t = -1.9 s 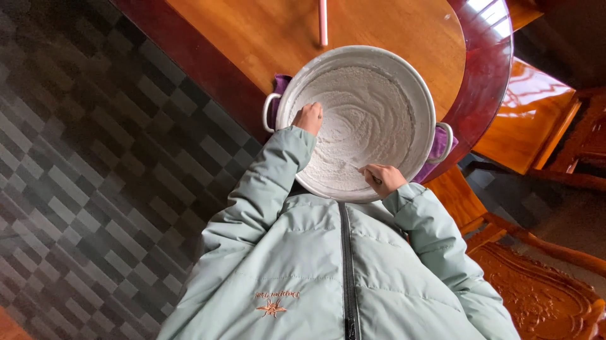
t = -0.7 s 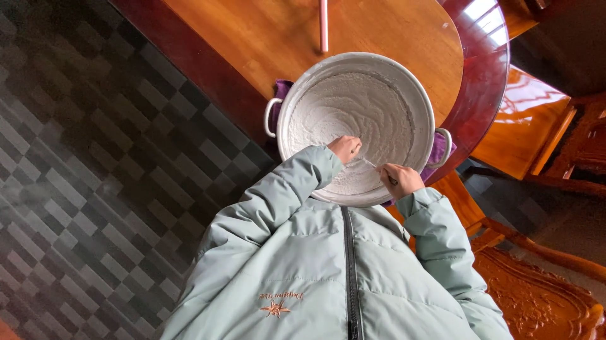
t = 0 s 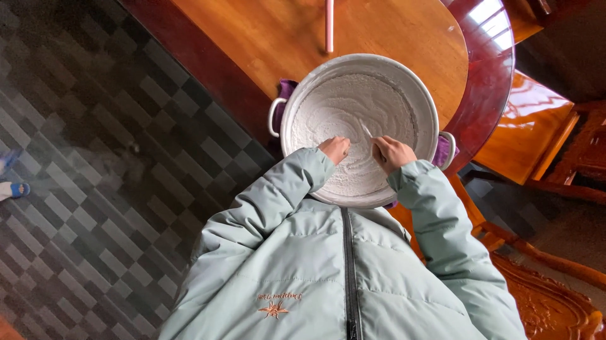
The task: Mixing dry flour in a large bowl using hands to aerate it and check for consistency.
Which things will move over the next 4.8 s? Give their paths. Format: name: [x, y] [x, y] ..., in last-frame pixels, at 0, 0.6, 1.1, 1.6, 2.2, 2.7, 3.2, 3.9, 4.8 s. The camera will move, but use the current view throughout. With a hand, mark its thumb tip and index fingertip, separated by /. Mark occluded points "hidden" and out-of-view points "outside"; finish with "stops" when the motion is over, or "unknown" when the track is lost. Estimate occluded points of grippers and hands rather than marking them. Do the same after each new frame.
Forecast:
metal spoon: [347, 148] [338, 143] [335, 133] [336, 115] [355, 103] [373, 117] [376, 135] [362, 142] [329, 150]
metal spoon: [369, 135] [348, 115] [378, 112] [396, 138] [390, 164] [378, 177] [370, 179] [361, 178] [340, 171]
left hand: [347, 147]/[344, 150] [336, 143]/[335, 142] [332, 140]/[333, 136] [335, 121]/[333, 120] [356, 103]/[353, 107] [375, 118]/[371, 121] [380, 133]/[378, 133] [363, 146]/[363, 149] [325, 152]/[326, 157]
right hand: [372, 146]/[373, 145] [348, 127]/[350, 124] [373, 122]/[379, 120] [392, 145]/[398, 145] [388, 165]/[394, 169] [377, 176]/[384, 181] [369, 179]/[377, 184] [360, 178]/[369, 184] [339, 168]/[340, 175]

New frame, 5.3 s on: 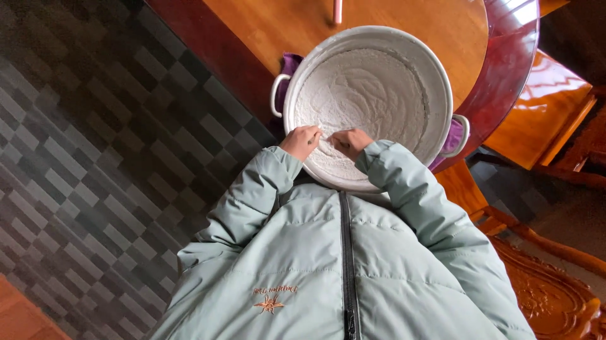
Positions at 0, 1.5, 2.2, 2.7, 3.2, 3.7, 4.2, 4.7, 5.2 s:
metal spoon: [317, 135] [315, 127] [315, 127] [324, 115] [352, 112] [349, 124] [339, 118] [353, 110] [345, 119]
metal spoon: [330, 140] [388, 93] [391, 137] [382, 148] [387, 149] [389, 147] [388, 147] [390, 140] [393, 108]
left hand: [319, 133]/[319, 137] [316, 125]/[313, 130] [314, 125]/[311, 132] [321, 114]/[320, 121] [354, 116]/[351, 121] [349, 128]/[343, 135] [336, 124]/[335, 127] [355, 126]/[352, 128] [346, 126]/[345, 127]
right hand: [333, 139]/[331, 142] [386, 94]/[390, 96] [391, 137]/[397, 142] [385, 150]/[394, 158] [389, 153]/[399, 159] [391, 148]/[400, 157] [390, 149]/[399, 156] [394, 145]/[402, 151] [393, 110]/[401, 119]

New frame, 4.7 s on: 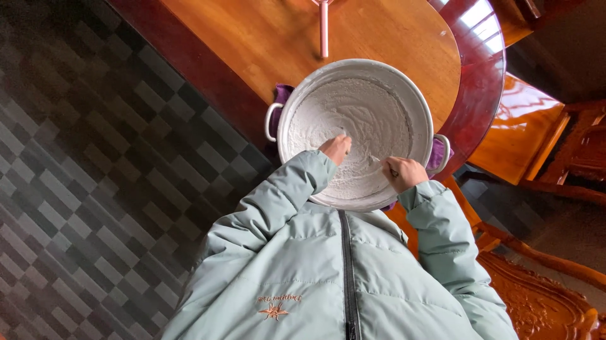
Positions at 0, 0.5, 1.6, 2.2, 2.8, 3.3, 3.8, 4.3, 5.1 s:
metal spoon: [345, 135] [338, 143] [307, 141] [305, 136] [305, 132] [305, 132] [308, 132] [309, 129] [351, 111]
metal spoon: [381, 161] [381, 132] [333, 110] [316, 132] [321, 172] [341, 185] [371, 175] [389, 163] [390, 163]
left hand: [347, 149]/[345, 152] [338, 149]/[338, 151] [307, 143]/[305, 148] [304, 138]/[302, 144] [305, 131]/[302, 137] [306, 128]/[301, 136] [306, 131]/[303, 138] [307, 128]/[305, 134] [354, 113]/[350, 112]
right hand: [384, 166]/[393, 171] [381, 134]/[389, 142] [331, 116]/[333, 116] [315, 137]/[318, 137] [317, 172]/[322, 174] [341, 185]/[347, 190] [371, 176]/[381, 181] [389, 162]/[399, 169] [391, 164]/[399, 171]

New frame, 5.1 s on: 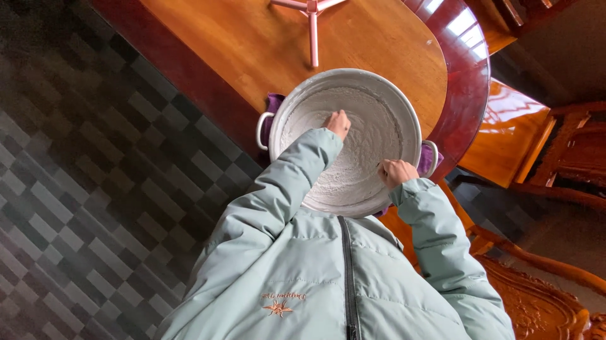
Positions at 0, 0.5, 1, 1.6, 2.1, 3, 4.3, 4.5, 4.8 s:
metal spoon: [342, 117] [358, 135] [361, 153] [356, 154] [350, 160] [347, 163] [340, 164] [322, 159] [309, 153]
metal spoon: [381, 167] [381, 168] [382, 169] [381, 168] [383, 168] [383, 167] [395, 153] [396, 143] [396, 129]
left hand: [345, 119]/[341, 118] [358, 136]/[356, 134] [363, 153]/[361, 157] [358, 158]/[349, 166] [354, 158]/[341, 168] [349, 173]/[339, 179] [330, 165]/[329, 173] [316, 162]/[317, 170] [301, 154]/[304, 161]
right hand: [382, 168]/[390, 175] [382, 168]/[390, 176] [381, 167]/[389, 174] [381, 167]/[387, 173] [381, 168]/[387, 173] [381, 167]/[386, 171] [400, 159]/[400, 159] [401, 149]/[402, 149] [402, 137]/[400, 134]

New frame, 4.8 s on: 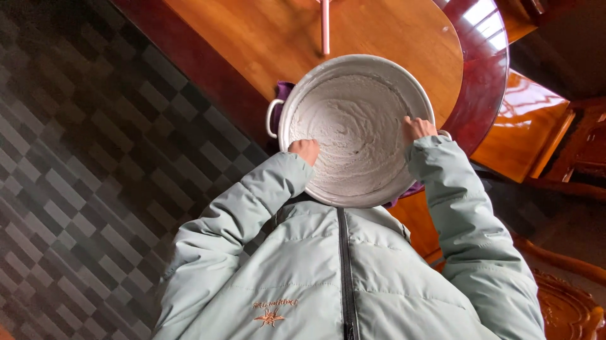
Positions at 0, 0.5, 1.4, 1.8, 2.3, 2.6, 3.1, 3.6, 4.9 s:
metal spoon: [316, 144] [300, 127] [303, 116] [316, 108] [344, 119] [355, 132] [357, 147] [330, 151] [310, 122]
metal spoon: [405, 121] [395, 110] [346, 128] [348, 153] [374, 166] [384, 164] [402, 151] [400, 133] [382, 119]
left hand: [308, 145]/[311, 152] [295, 129]/[298, 135] [300, 118]/[301, 124] [312, 112]/[312, 116] [344, 124]/[342, 126] [352, 135]/[351, 136] [350, 149]/[349, 152] [324, 155]/[324, 160] [305, 124]/[307, 129]
right hand: [412, 128]/[410, 126] [400, 117]/[398, 117] [353, 135]/[352, 133] [355, 161]/[356, 162] [382, 175]/[384, 177] [390, 175]/[393, 174] [407, 158]/[408, 159] [407, 142]/[405, 139] [388, 127]/[385, 120]

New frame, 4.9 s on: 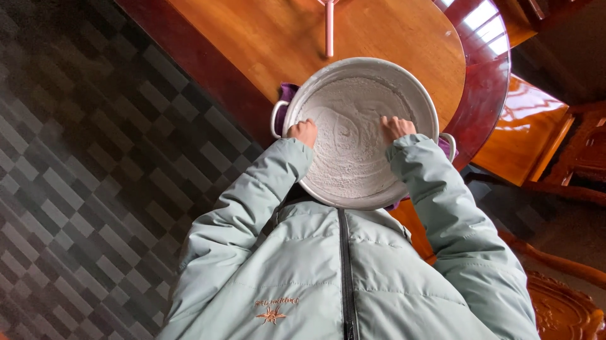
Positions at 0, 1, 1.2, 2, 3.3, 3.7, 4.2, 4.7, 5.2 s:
metal spoon: [312, 123] [334, 106] [341, 109] [357, 132] [315, 134] [309, 129] [301, 133] stops
metal spoon: [383, 121] [398, 159] [393, 165] [354, 176] [329, 139] [334, 133] [340, 124] [367, 111] [387, 118]
left hand: [307, 124]/[308, 130] [331, 108]/[330, 112] [339, 112]/[338, 116] [351, 134]/[350, 137] [301, 134]/[303, 134] [295, 136]/[297, 138] stops
right hand: [389, 129]/[386, 121] [404, 165]/[405, 167] [399, 172]/[399, 176] [358, 180]/[356, 179] [338, 147]/[333, 141] [343, 141]/[338, 135] [348, 133]/[345, 127] [374, 122]/[372, 118] [392, 126]/[389, 120]

